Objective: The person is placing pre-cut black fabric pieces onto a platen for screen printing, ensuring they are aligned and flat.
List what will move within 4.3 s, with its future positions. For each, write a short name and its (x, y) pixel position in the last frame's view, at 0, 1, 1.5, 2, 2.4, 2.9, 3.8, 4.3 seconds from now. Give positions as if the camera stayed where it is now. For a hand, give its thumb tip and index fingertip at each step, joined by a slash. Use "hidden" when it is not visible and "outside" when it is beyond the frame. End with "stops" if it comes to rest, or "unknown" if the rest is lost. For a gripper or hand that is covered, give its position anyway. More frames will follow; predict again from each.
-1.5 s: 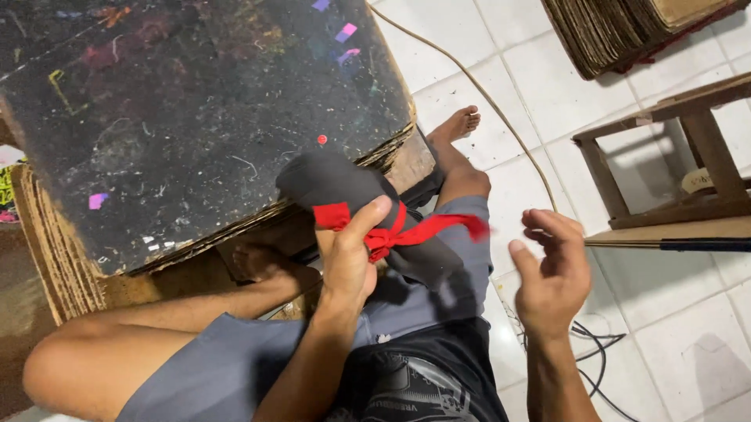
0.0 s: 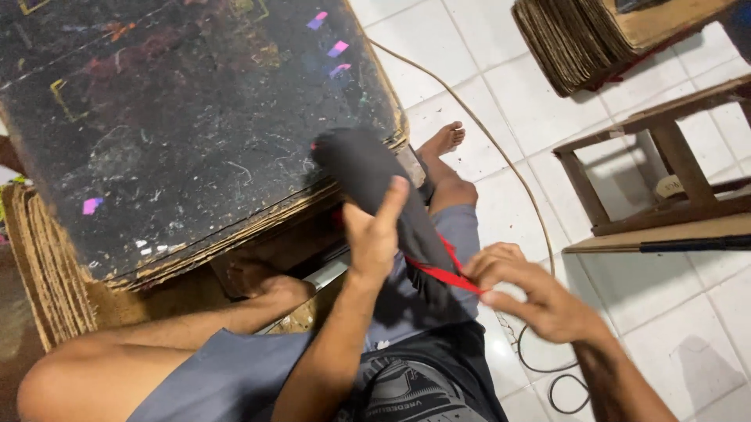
red fabric strip: (446, 275) (432, 279) (379, 262) stops
bundle of black fabric pieces: (387, 211) (353, 284) (410, 263) (453, 233) (458, 247) (452, 266) (455, 264) (443, 248)
black crescent fabric piece: hidden hidden hidden hidden hidden hidden (474, 231) (416, 230)
left hand: (398, 182)/(384, 173) (377, 273)/(378, 262) (436, 278)/(435, 237) (447, 240)/(443, 223) (433, 253)/(434, 231) (468, 290)/(448, 249) (455, 239)/(450, 215) (357, 249)/(363, 239)
right hand: (483, 300)/(483, 303) (493, 300)/(491, 289) (418, 261)/(435, 245) (474, 244)/(478, 219) (487, 247)/(504, 222) (478, 235)/(488, 233) (489, 228)/(488, 224) (473, 207)/(468, 189)

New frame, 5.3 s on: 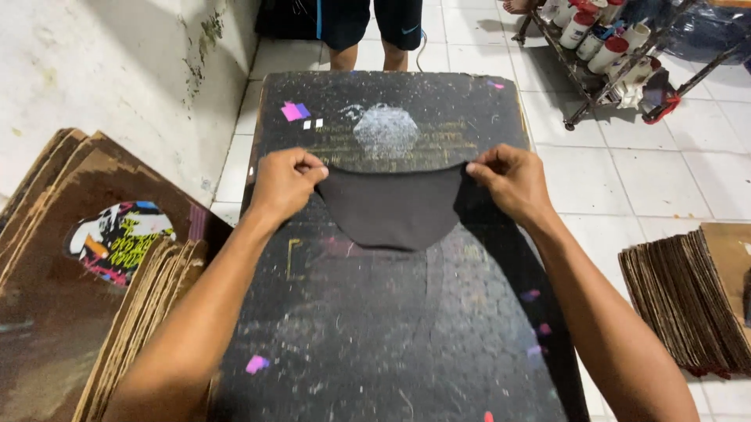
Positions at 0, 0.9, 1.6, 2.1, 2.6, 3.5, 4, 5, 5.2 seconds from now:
black crescent fabric piece: (393, 209) (391, 125) (404, 125) (388, 135) stops
black crescent fabric piece: hidden hidden hidden hidden hidden outside outside (390, 381) (392, 350)
left hand: (323, 172)/(321, 166) (332, 91)/(328, 90) (388, 114)/(346, 84) (469, 229)/(435, 194) outside outside outside (312, 325)/(309, 314) (316, 299)/(315, 291)
right hand: (470, 171)/(475, 165) (446, 93)/(451, 86) (437, 114)/(453, 84) (629, 370)/(643, 359) outside outside outside (478, 320)/(480, 315) (480, 294)/(482, 289)

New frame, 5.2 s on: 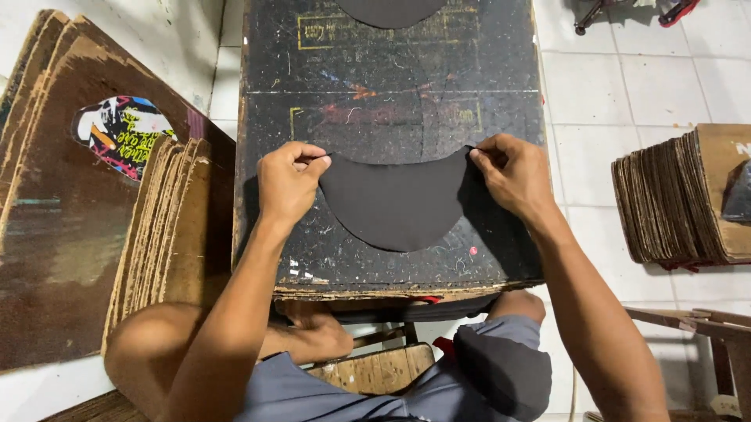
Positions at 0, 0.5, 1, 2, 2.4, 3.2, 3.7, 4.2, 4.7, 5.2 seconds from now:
black crescent fabric piece: hidden hidden hidden hidden (556, 398) (563, 396) (532, 368) (403, 170) (386, 23) outside
left hand: (324, 162)/(322, 154) (370, 173)/(356, 150) (461, 288)/(428, 215) outside/(538, 397) (565, 401)/(564, 376) (558, 384)/(568, 371) (442, 360)/(464, 347) (334, 140)/(335, 130) outside outside
right hand: (476, 154)/(477, 151) (437, 183)/(444, 153) (463, 191)/(480, 148) (551, 378)/(554, 375) (584, 388)/(592, 380) (590, 393)/(597, 394) (636, 384)/(642, 379) (490, 127)/(495, 116) outside outside

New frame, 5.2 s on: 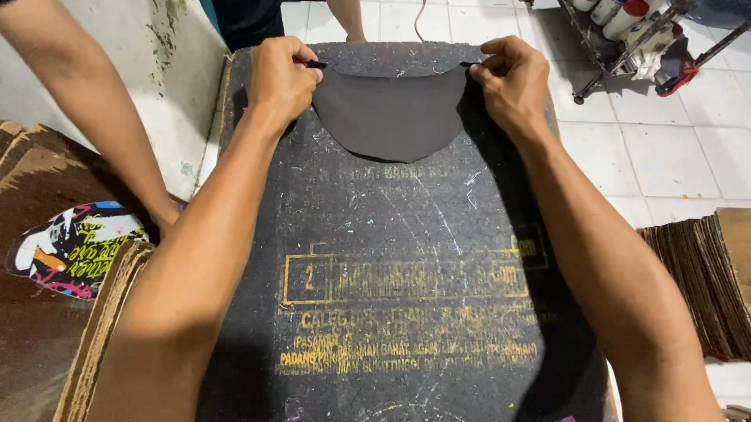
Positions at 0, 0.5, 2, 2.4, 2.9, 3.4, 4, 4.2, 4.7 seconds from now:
black crescent fabric piece: (393, 115) (392, 111) hidden (382, 144) stops
black crescent fabric piece: hidden hidden outside outside outside outside outside outside (398, 392)
left hand: (316, 73)/(318, 67) (409, 146)/(386, 96) outside outside outside outside (319, 419)/(317, 400) (310, 412)/(309, 398) (302, 351)/(300, 343)
right hand: (474, 67)/(482, 52) (411, 110)/(435, 67) outside outside outside outside (498, 421)/(514, 402) (516, 396)/(513, 397) (500, 339)/(507, 336)

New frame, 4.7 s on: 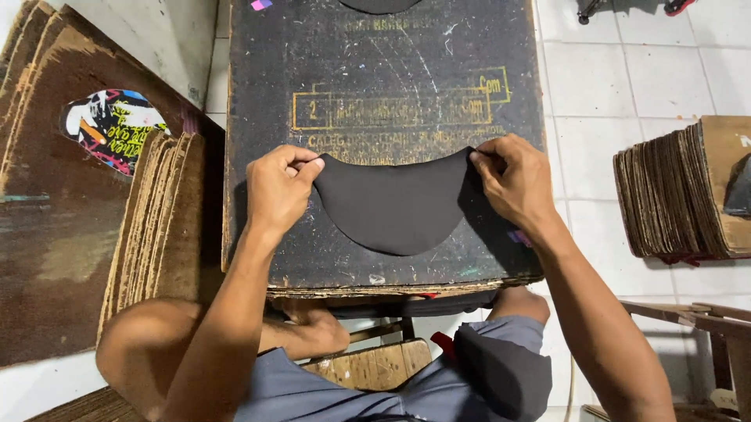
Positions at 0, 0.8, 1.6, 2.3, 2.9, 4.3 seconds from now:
black crescent fabric piece: (393, 205) (396, 188) (396, 188) hidden hidden hidden
black crescent fabric piece: hidden hidden hidden (554, 395) (472, 308) outside
left hand: (318, 164)/(316, 158) (380, 210)/(342, 162) (554, 421)/(558, 361) (552, 387)/(566, 361) (362, 275)/(379, 266) outside
right hand: (473, 157)/(478, 153) (443, 187)/(462, 137) (545, 385)/(546, 386) (568, 386)/(577, 379) (578, 284)/(590, 277) outside

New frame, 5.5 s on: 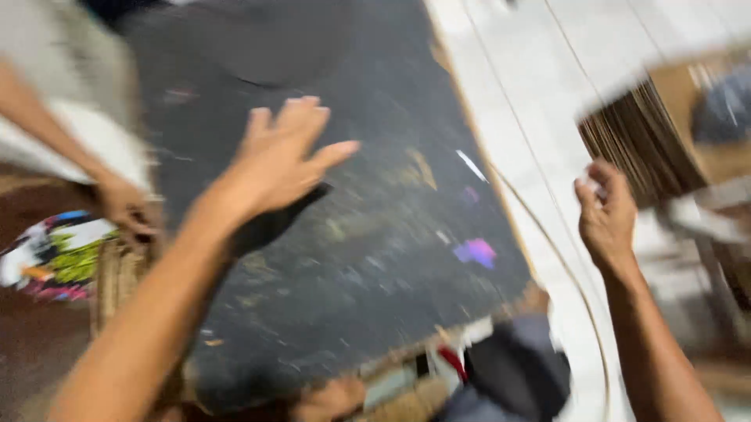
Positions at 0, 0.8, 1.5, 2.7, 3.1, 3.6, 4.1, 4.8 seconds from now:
black crescent fabric piece: hidden hidden (524, 366) (348, 305) (341, 266) (336, 266) (334, 255) (334, 255)
left hand: (349, 151)/(325, 119) outside/(521, 415) (541, 399)/(535, 405) (256, 294)/(251, 287) (253, 254)/(246, 248) (295, 265)/(273, 239) (401, 332)/(335, 268) outside/(521, 413)
right hand: (573, 186)/(583, 168) (558, 373)/(556, 372) (578, 412)/(577, 380) (416, 237)/(415, 229) (409, 199)/(410, 193) (363, 260)/(355, 236) (381, 239)/(386, 181) (558, 375)/(557, 365)

